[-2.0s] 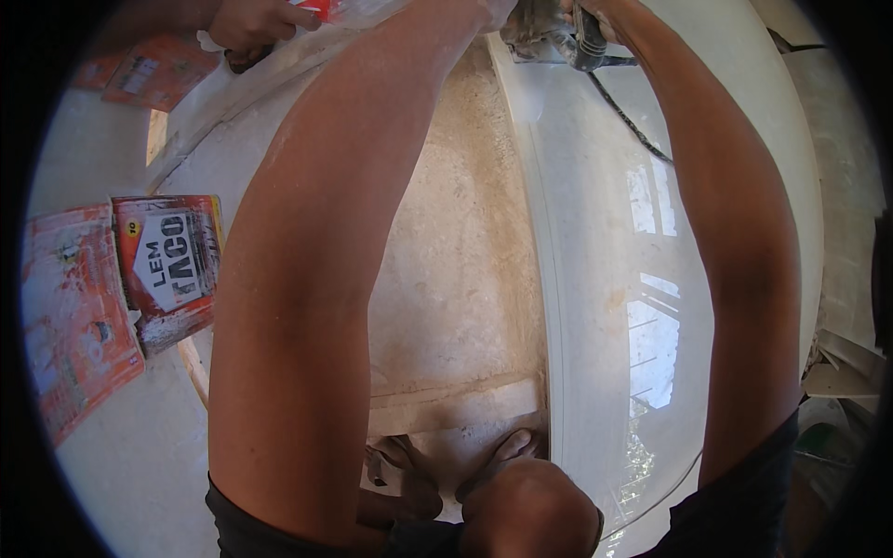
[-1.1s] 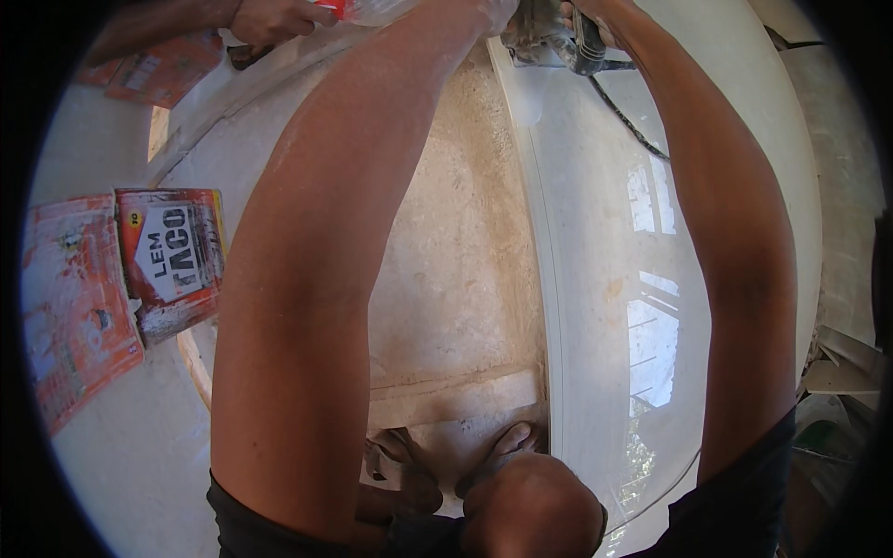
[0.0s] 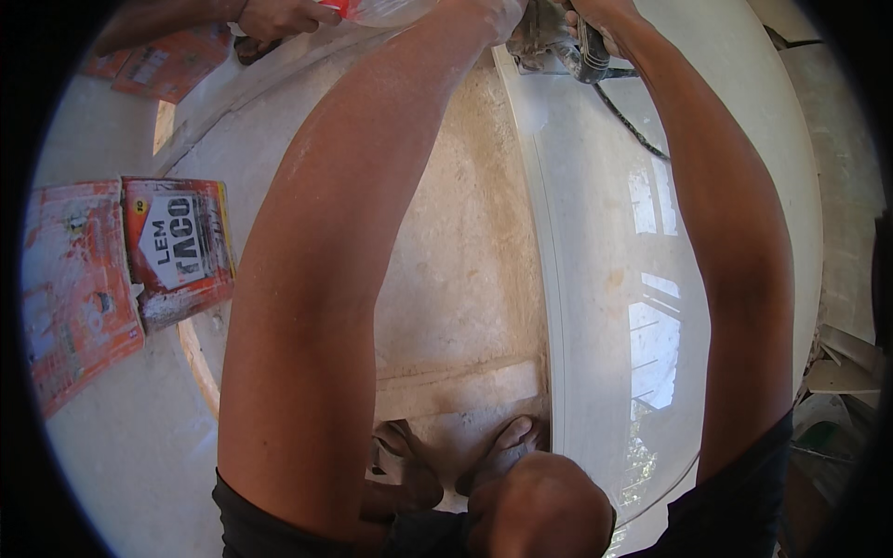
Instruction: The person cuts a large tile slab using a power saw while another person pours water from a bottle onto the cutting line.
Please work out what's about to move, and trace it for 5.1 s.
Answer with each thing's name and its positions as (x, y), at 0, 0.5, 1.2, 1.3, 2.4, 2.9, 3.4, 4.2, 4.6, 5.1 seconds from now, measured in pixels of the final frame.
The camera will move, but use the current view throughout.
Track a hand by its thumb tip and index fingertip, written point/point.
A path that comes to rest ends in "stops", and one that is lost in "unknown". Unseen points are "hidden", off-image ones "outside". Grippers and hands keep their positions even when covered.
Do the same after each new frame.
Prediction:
corded handheld power saw: (557, 36) (562, 44) (562, 49) (563, 49) (567, 58) (575, 65) (577, 66) (576, 74) (575, 77) (580, 84)
left hand: (507, 14)/outside (515, 14)/outside (515, 19)/outside (516, 20)/outside (517, 32)/(526, 5) (523, 41)/(535, 11) (532, 40)/(538, 17) (534, 49)/(542, 25) (534, 54)/(542, 30) (536, 59)/(543, 36)
right hand: outside (567, 1)/outside (570, 6)/outside (571, 8)/outside (573, 16)/(574, 10) (578, 23)/(579, 16) (583, 29)/(592, 9) (585, 35)/(589, 13) (586, 41)/(592, 16) (589, 48)/(595, 22)

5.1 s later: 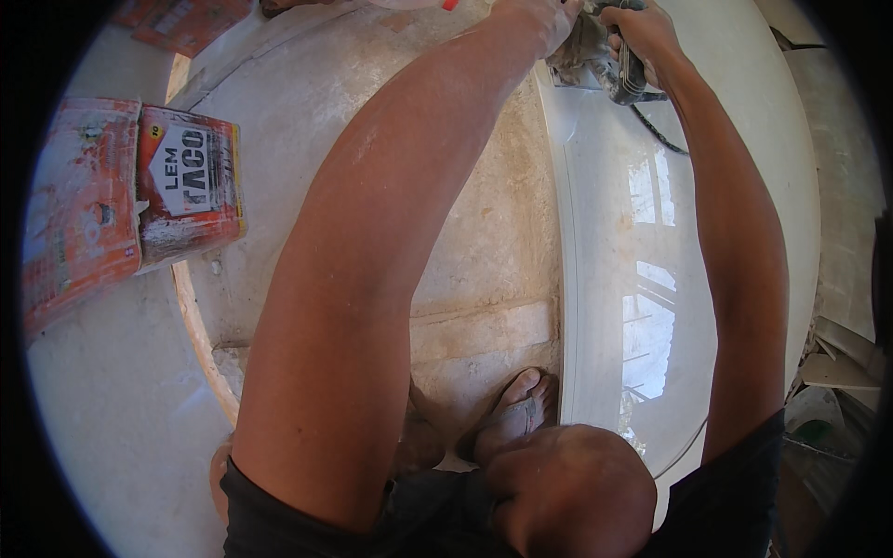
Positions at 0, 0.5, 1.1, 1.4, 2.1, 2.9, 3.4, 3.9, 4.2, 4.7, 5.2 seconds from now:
corded handheld power saw: (596, 47) (599, 51) (601, 54) (601, 59) (606, 67) (611, 76) (614, 81) (614, 86) (616, 89) (617, 97) (618, 101)
left hand: (556, 22)/(563, 4) (559, 26)/(567, 5) (562, 31)/(567, 14) (563, 33)/(568, 16) (568, 40)/(574, 22) (579, 49)/(582, 33) (582, 54)/(585, 38) (585, 56)/(585, 44) (587, 58)/(589, 46) (580, 74)/(601, 47) (583, 79)/(603, 52)
right hand: (605, 16)/outside (608, 20)/outside (608, 24)/(614, 1) (610, 29)/(615, 7) (613, 35)/(620, 10) (619, 48)/(624, 21) (619, 52)/(626, 25) (621, 60)/(628, 30) (623, 61)/(629, 32) (624, 72)/(632, 40) (626, 74)/(633, 45)

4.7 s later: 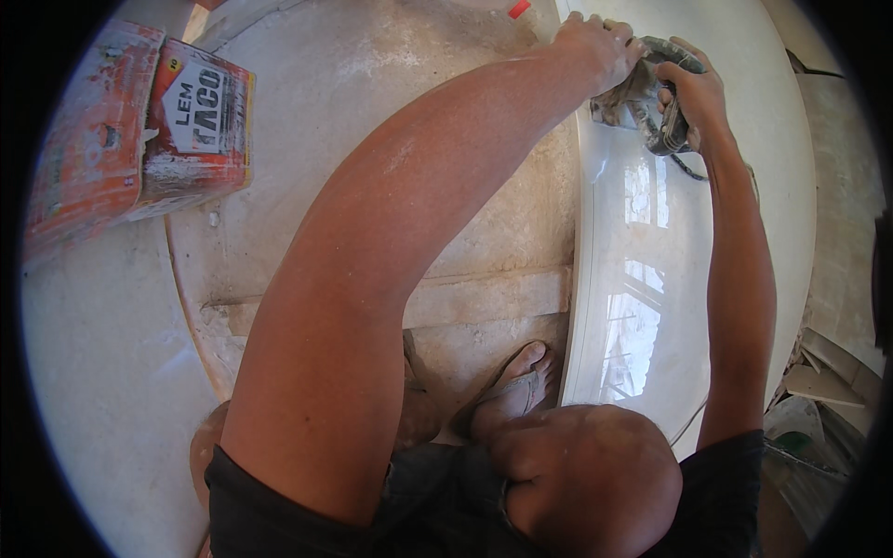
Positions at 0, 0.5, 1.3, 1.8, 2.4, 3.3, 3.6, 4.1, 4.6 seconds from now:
corded handheld power saw: (646, 91) (646, 95) (647, 104) (648, 109) (651, 116) (653, 127) (654, 131) (655, 138) (654, 145)
left hand: (613, 65)/(635, 43) (616, 69)/(636, 48) (611, 78)/(636, 56) (609, 85)/(635, 64) (607, 107)/(639, 66) (610, 116)/(641, 81) (609, 123)/(641, 84) (608, 132)/(642, 94) (607, 143)/(643, 98)
right hand: (658, 69)/(667, 41) (659, 71)/(668, 46) (659, 82)/(669, 55) (660, 89)/(670, 60) (664, 96)/(672, 68) (666, 109)/(675, 81) (667, 115)/(675, 86) (668, 122)/(677, 91) (669, 131)/(678, 99)

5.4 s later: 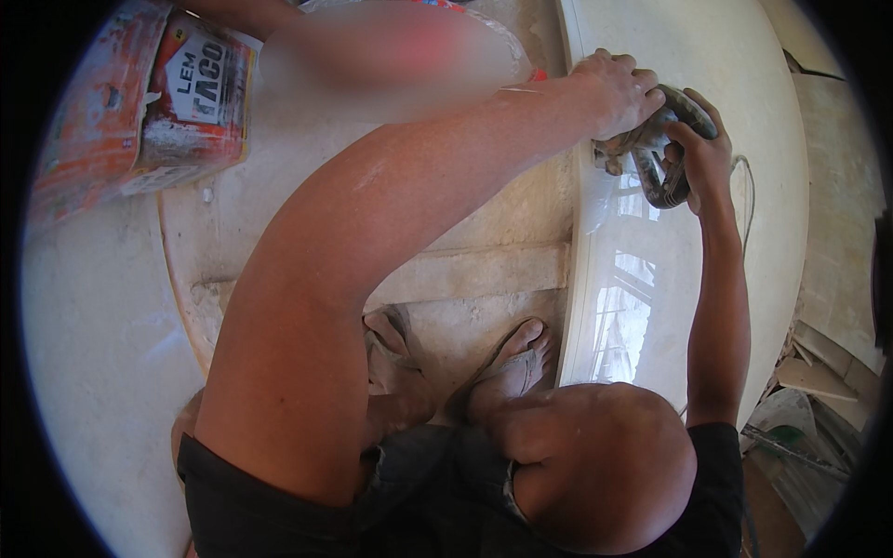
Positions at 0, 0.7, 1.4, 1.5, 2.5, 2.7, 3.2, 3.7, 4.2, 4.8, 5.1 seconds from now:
corded handheld power saw: (653, 137) (655, 146) (658, 156) (658, 155) (658, 168) (658, 171) (658, 179) (659, 186) (660, 192) (659, 199) (659, 204)
left hand: (606, 131)/(644, 94) (605, 144)/(643, 104) (609, 147)/(647, 115) (610, 147)/(648, 116) (604, 171)/(649, 129) (605, 175)/(650, 133) (604, 173)/(649, 140) (604, 189)/(651, 149) (605, 198)/(650, 158) (608, 204)/(651, 165) (609, 211)/(653, 171)
right hand: (667, 124)/(678, 96) (669, 136)/(678, 105) (670, 149)/(681, 116) (670, 150)/(681, 117) (670, 164)/(683, 130) (671, 169)/(683, 134) (670, 177)/(684, 142) (671, 187)/(684, 149) (671, 196)/(684, 156) (673, 202)/(686, 162) (673, 208)/(687, 168)

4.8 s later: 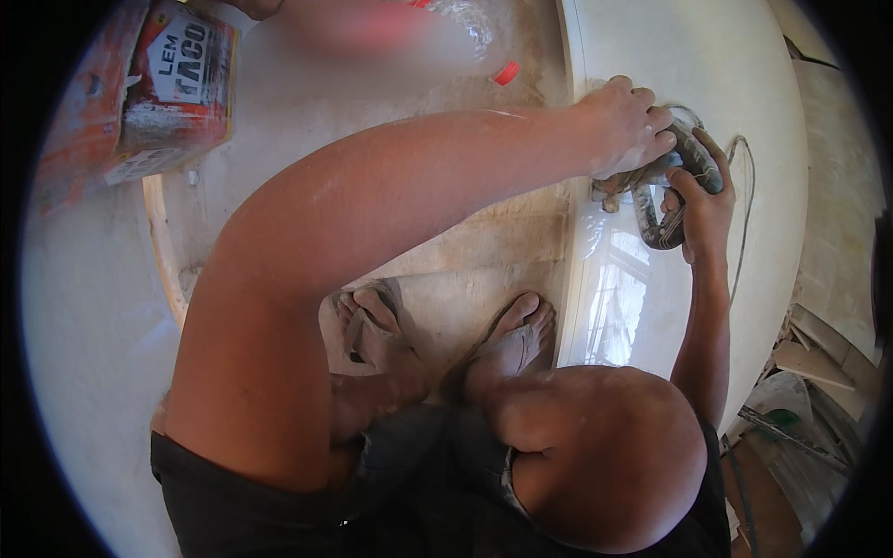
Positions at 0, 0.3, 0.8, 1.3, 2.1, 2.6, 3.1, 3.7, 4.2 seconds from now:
corded handheld power saw: (660, 170) (660, 174) (659, 183) (663, 188) (650, 172) (642, 173) (646, 177) stops
left hand: (607, 174)/(651, 136) (608, 181)/(654, 141) (608, 184)/(650, 149) (615, 176)/(639, 156) (604, 159)/(635, 126) (598, 166)/(641, 119) (599, 149)/(644, 101) (598, 158)/(649, 104) (597, 163)/(646, 109)
right hand: (675, 172)/(688, 133) (675, 179)/(688, 139) (673, 189)/(688, 149) (663, 192)/(685, 154) (652, 162)/(673, 131) (655, 150)/(666, 129) (669, 152)/(668, 132) (665, 153)/(678, 121) (667, 157)/(678, 126)

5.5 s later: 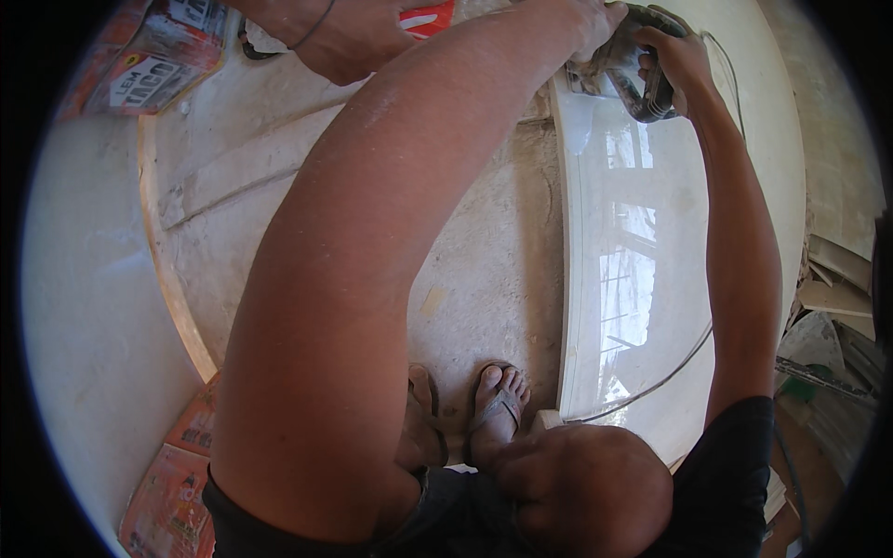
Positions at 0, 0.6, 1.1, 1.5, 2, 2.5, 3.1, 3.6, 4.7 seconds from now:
corded handheld power saw: (628, 59) (628, 65) (628, 70) (633, 75) (634, 82) (634, 87) (636, 92) (636, 96) (638, 107)
left hand: (578, 37)/(605, 2) (581, 42)/(610, 7) (587, 45)/(611, 12) (589, 52)/(616, 14) (585, 64)/(619, 19) (596, 61)/(618, 26) (591, 72)/(619, 32) (589, 76)/(620, 37) (587, 87)/(608, 44)
right hand: (638, 32)/(639, 27) (639, 37)/(640, 32) (642, 43)/(642, 30) (646, 47)/(644, 43) (647, 58)/(647, 42) (648, 58)/(651, 41) (649, 63)/(652, 43) (650, 69)/(654, 46) (652, 82)/(658, 55)

